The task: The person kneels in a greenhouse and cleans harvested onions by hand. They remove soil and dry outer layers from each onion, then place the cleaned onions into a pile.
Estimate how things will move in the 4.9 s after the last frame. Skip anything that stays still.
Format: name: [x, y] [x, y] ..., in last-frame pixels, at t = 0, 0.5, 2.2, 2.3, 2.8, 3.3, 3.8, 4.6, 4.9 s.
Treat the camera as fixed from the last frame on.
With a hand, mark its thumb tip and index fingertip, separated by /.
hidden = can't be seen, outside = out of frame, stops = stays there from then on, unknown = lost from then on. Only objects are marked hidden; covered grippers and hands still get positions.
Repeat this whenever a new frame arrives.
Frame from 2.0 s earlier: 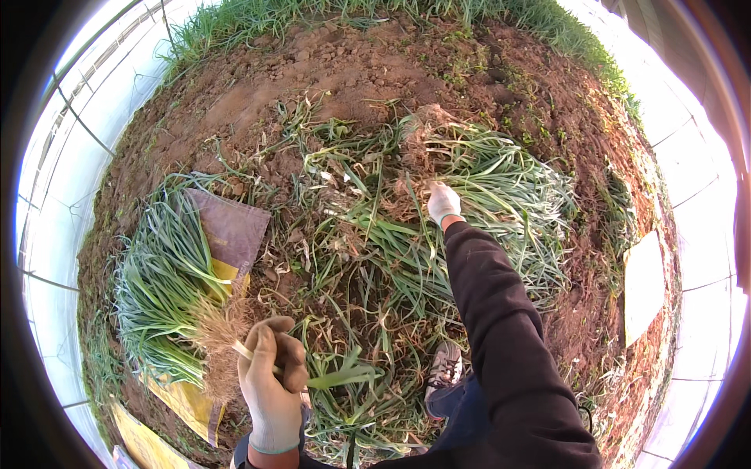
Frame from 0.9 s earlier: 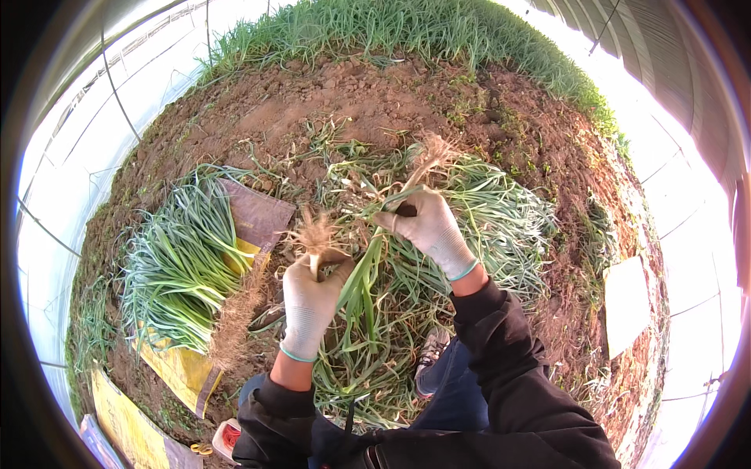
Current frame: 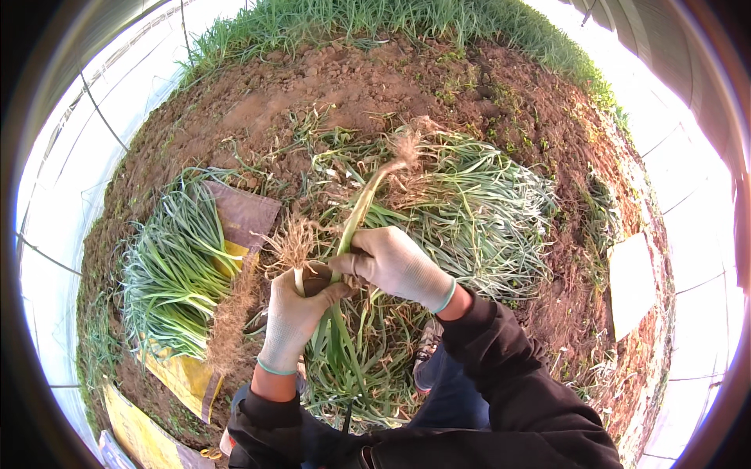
bunch of green onions with roots: [299, 281] [296, 286] [292, 285] [291, 286] [293, 284] [276, 281] [310, 278] [303, 276] [281, 263]
slender green onion: [347, 237] [346, 252] [349, 242] [341, 250] [340, 253] [327, 238] [348, 255] [352, 241] [323, 266]
left hand: [341, 284]/[336, 277] [338, 292]/[333, 285] [310, 279]/[307, 265] [308, 278]/[308, 263] [317, 276]/[315, 261] [316, 270]/[306, 262] [344, 278]/[340, 267] [339, 268]/[332, 261] [317, 245]/[310, 249]
right hand: [335, 262]/[351, 259] [428, 223]/[427, 211] [406, 185]/[415, 181] [349, 254]/[349, 225] [354, 239]/[356, 237] [404, 223]/[419, 204] [349, 252]/[351, 247] [343, 251]/[348, 247] [328, 280]/[343, 272]

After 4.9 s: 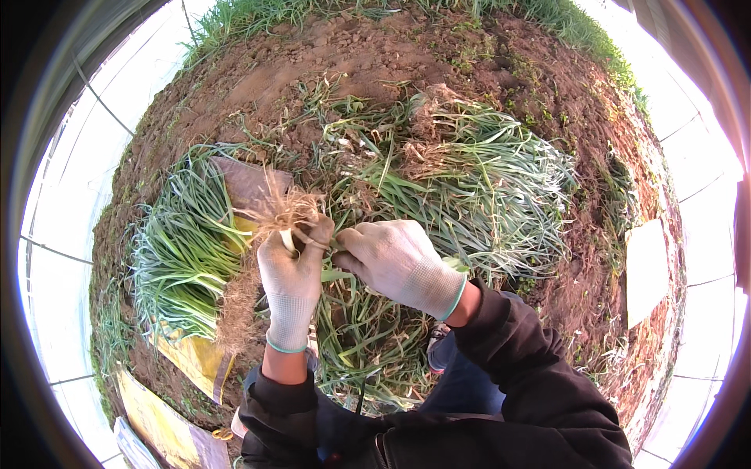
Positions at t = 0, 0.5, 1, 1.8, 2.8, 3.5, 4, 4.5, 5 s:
bunch of green onions with roots: [287, 240] [271, 241] [267, 237] [270, 244] [251, 238] [253, 239] [253, 238] [256, 239] [262, 238]
slender green onion: [334, 243] [336, 248] [335, 236] [331, 228] [327, 242] [327, 245] [324, 237] [326, 240] [322, 247]
left hand: [327, 220]/[320, 224] [303, 220]/[310, 241] [305, 214]/[304, 230] [306, 220]/[310, 237] [285, 220]/[279, 213] [276, 222]/[278, 222] [289, 222]/[290, 220] [292, 222]/[297, 224] [291, 224]/[292, 230]
right hand: [340, 258]/[356, 249] [347, 268]/[354, 257] [355, 261]/[355, 245] [347, 240]/[342, 222] [346, 258]/[341, 241] [346, 258]/[345, 243] [342, 255]/[342, 239] [340, 259]/[342, 245] [335, 268]/[336, 250]

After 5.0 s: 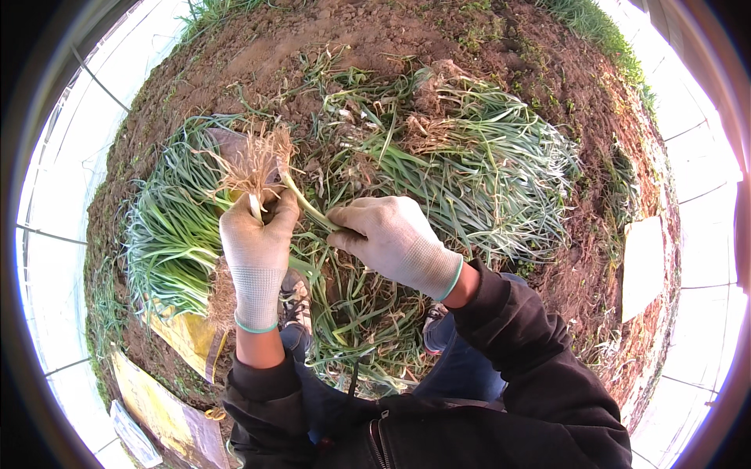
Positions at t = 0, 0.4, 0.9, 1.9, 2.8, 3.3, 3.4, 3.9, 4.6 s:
bunch of green onions with roots: [256, 208] [251, 208] [188, 214] [309, 238] [304, 235] [289, 230] [292, 229] [306, 234] [303, 233]
slender green onion: [319, 218] [318, 217] [343, 197] [345, 216] [350, 212] [329, 200] [334, 199] [348, 208] [347, 222]
left hand: [287, 192]/[288, 199] [277, 189]/[272, 188] [209, 183]/[211, 192] [345, 234]/[342, 228] [339, 234]/[337, 207] [329, 210]/[336, 210] [333, 213]/[340, 213] [340, 224]/[347, 211] [348, 223]/[357, 225]
right hand: [333, 240]/[335, 221] [337, 237]/[330, 221] [358, 210]/[341, 221] [361, 205]/[368, 191] [367, 196]/[375, 192] [404, 159]/[411, 164] [369, 173]/[363, 172] [365, 172]/[364, 189] [363, 188]/[359, 203]

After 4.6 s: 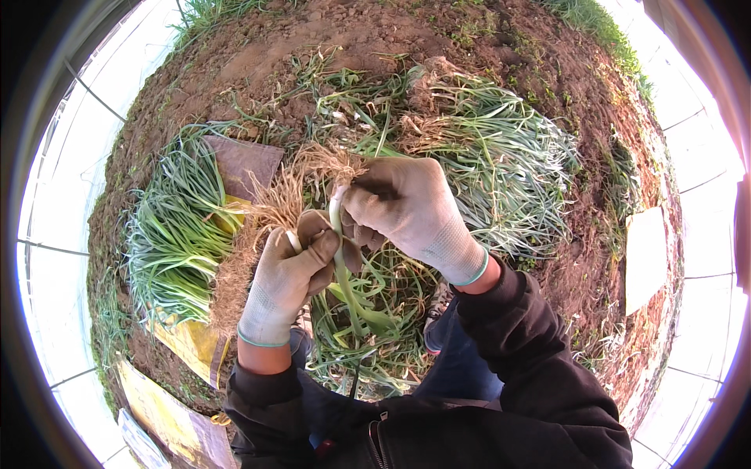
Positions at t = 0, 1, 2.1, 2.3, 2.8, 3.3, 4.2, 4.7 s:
bunch of green onions with roots: [293, 242] [286, 248] [287, 242] [293, 236] [273, 260] [287, 267] [268, 279] [278, 248]
slender green onion: [337, 229] [334, 251] [332, 224] hidden hidden hidden hidden hidden
thick leafy green onion: hidden hidden hidden hidden [388, 159] [377, 162] outside [307, 199]
left hand: [337, 231]/[348, 231] [322, 254]/[348, 266] [323, 232]/[330, 221] [311, 225]/[316, 240] [262, 215]/[287, 227] [288, 254]/[314, 274] [266, 237]/[288, 242] [314, 241]/[303, 223]
right hand: [349, 194]/[348, 209] [356, 215]/[359, 196] [396, 163]/[401, 160] [401, 261]/[414, 235] [399, 207]/[402, 202] [345, 157]/[347, 154] outside [292, 213]/[314, 180]

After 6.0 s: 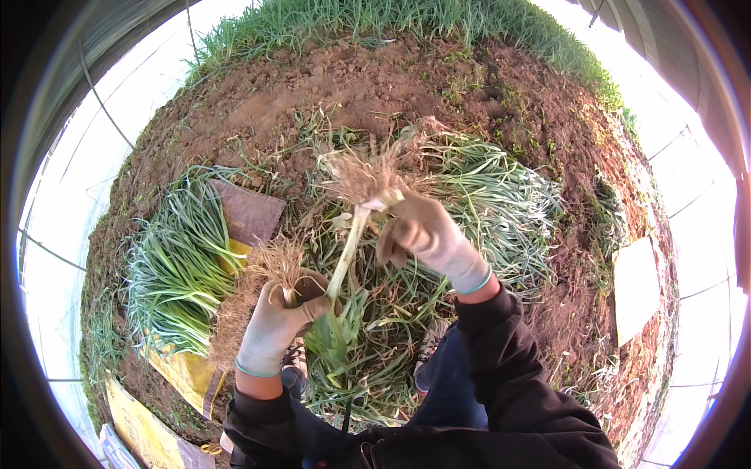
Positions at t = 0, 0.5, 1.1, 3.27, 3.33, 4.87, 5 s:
bunch of green onions with roots: [290, 295] [295, 291] [300, 292] [250, 311] [252, 313] [272, 318] [254, 316]
thick leafy green onion: [343, 267] [326, 250] [336, 251] hidden hidden hidden hidden
long curved green onion: hidden hidden hidden [355, 234] [350, 241] [352, 271] [330, 255]
left hand: [330, 301]/[324, 288] [313, 283]/[307, 270] [317, 287]/[308, 278] [238, 295]/[251, 300] [240, 298]/[253, 301] [319, 313]/[313, 293] [304, 308]/[297, 291]
right hand: [393, 208]/[378, 219] [356, 243]/[373, 251] [407, 197]/[406, 173] [352, 230]/[356, 222] [346, 241]/[349, 234] [471, 148]/[467, 140] [517, 145]/[510, 144]

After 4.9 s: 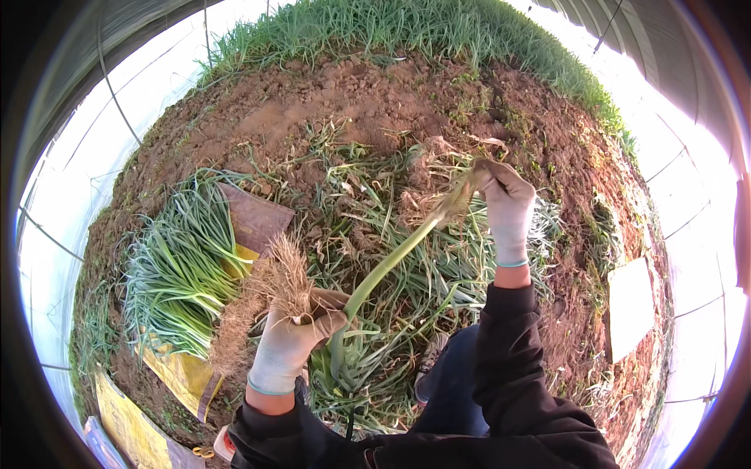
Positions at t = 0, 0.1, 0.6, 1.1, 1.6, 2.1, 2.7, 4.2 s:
bunch of green onions with roots: [296, 317] [278, 313] [278, 315] [284, 314] [303, 317] [245, 301] [264, 303] [313, 279]
long curved green onion: [375, 276] [357, 259] [355, 264] [364, 268] [368, 278] hidden hidden hidden
green onion with soiled roots: hidden hidden hidden hidden hidden hidden [383, 275] [370, 245]
left hand: [344, 313]/[336, 295] [330, 308]/[322, 292] [324, 310]/[317, 297] [326, 312]/[320, 301] [346, 320]/[339, 303] [239, 281]/[246, 274] [243, 295]/[269, 305] [351, 273]/[339, 254]
right hand: [488, 168]/[485, 161] [529, 168]/[522, 167] [473, 170]/[451, 184] [456, 179]/[448, 203] [401, 215]/[390, 219] [369, 236]/[373, 241] [374, 282]/[374, 276] [358, 258]/[357, 243]

